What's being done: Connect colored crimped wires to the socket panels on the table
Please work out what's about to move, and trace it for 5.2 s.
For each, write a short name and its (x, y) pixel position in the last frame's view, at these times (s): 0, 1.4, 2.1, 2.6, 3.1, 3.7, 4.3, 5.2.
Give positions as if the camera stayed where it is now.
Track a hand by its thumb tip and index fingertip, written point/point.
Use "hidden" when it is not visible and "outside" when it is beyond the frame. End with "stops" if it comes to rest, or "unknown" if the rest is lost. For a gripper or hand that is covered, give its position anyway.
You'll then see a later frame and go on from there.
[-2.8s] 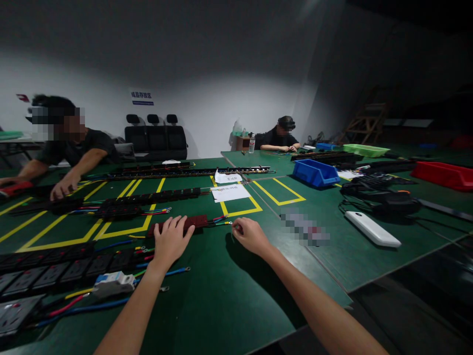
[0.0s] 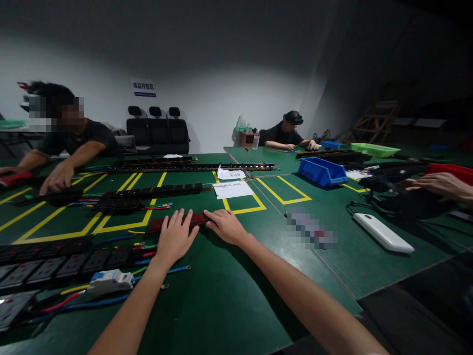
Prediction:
left hand: (196, 227)/(191, 211) (195, 226)/(196, 215) (196, 226)/(196, 215) (199, 227)/(194, 217) (199, 231)/(196, 218) (186, 226)/(189, 208) (179, 224)/(187, 211) (185, 225)/(194, 210)
right hand: (207, 224)/(204, 212) (223, 215)/(225, 218) (223, 217)/(225, 217) (228, 211)/(227, 207) (220, 214)/(226, 219) (224, 207)/(228, 209) (224, 206)/(227, 209) (228, 204)/(229, 205)

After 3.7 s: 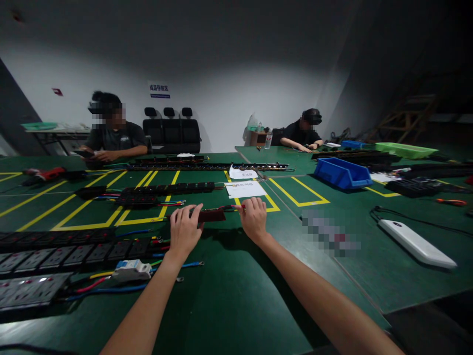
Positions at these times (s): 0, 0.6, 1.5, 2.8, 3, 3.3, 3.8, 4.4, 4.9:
dark red socket panel with colored wires: (197, 216) (196, 216) (200, 217) (198, 220) (196, 220) (192, 220) (191, 217) (191, 217) (190, 224)
left hand: (200, 222)/(203, 205) (193, 220)/(200, 208) (199, 221)/(207, 207) (202, 220)/(208, 212) (199, 218)/(204, 212) (197, 217)/(201, 212) (193, 214)/(194, 210) (205, 222)/(203, 207) (203, 224)/(205, 216)
right hand: (237, 205)/(241, 208) (237, 204)/(240, 208) (241, 203)/(241, 204) (241, 209)/(241, 211) (240, 209)/(240, 211) (235, 217)/(233, 216) (234, 215)/(232, 216) (234, 217)/(231, 217) (242, 209)/(239, 213)

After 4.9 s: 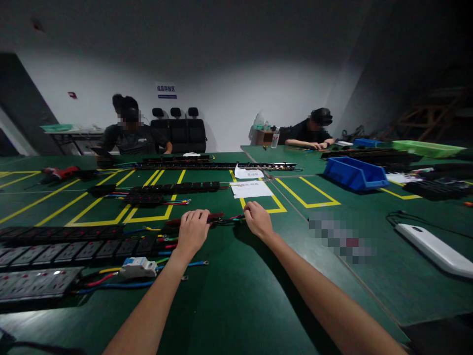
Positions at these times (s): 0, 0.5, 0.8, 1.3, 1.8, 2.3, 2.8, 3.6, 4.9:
left hand: (208, 223)/(210, 215) (216, 219)/(209, 220) stops
right hand: (247, 209)/(245, 213) (240, 220)/(243, 215) (240, 221)/(246, 219) (240, 217)/(243, 216) (240, 211)/(245, 216) (242, 208)/(247, 223) (244, 214)/(243, 212) (242, 213)/(243, 213) (244, 214)/(236, 203)

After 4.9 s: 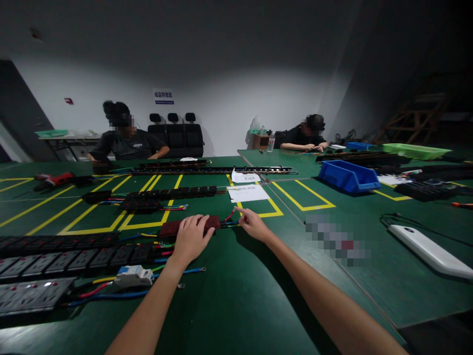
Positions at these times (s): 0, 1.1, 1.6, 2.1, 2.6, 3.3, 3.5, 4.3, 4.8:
right hand: (241, 219)/(234, 208) (236, 213)/(239, 220) (241, 213)/(244, 220) (239, 213)/(240, 220) (239, 212)/(240, 218) (262, 201)/(266, 201) (275, 200)/(280, 200) (280, 203)/(287, 202) (283, 201)/(290, 198)

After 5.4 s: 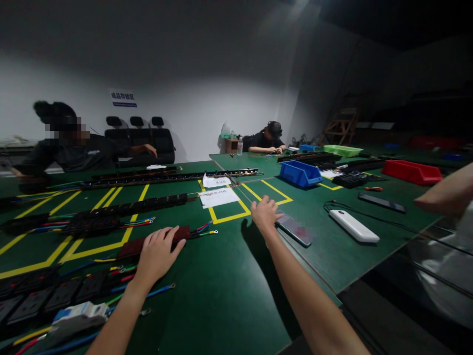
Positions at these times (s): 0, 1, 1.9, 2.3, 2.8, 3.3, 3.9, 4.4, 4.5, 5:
right hand: (256, 202)/(263, 199) (249, 212)/(248, 205) (313, 233)/(307, 227) (305, 231)/(301, 224) (303, 233)/(297, 231) (304, 233)/(297, 228) (306, 232)/(299, 226) (300, 232)/(294, 226) (284, 231)/(278, 225) (214, 218)/(212, 221)

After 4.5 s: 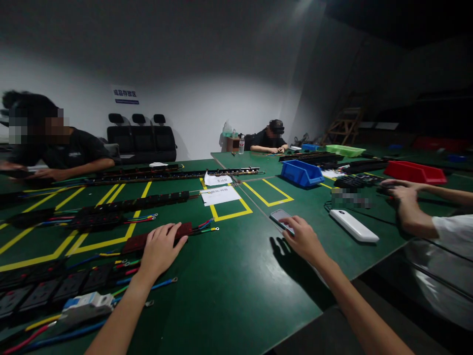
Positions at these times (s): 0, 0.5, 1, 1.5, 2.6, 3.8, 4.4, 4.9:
right hand: (285, 229)/(278, 223) (215, 215)/(213, 218) (216, 220)/(217, 222) (217, 220)/(221, 225) (214, 221)/(213, 222) (209, 224)/(212, 229) (214, 224)/(216, 226) (216, 219)/(219, 224)

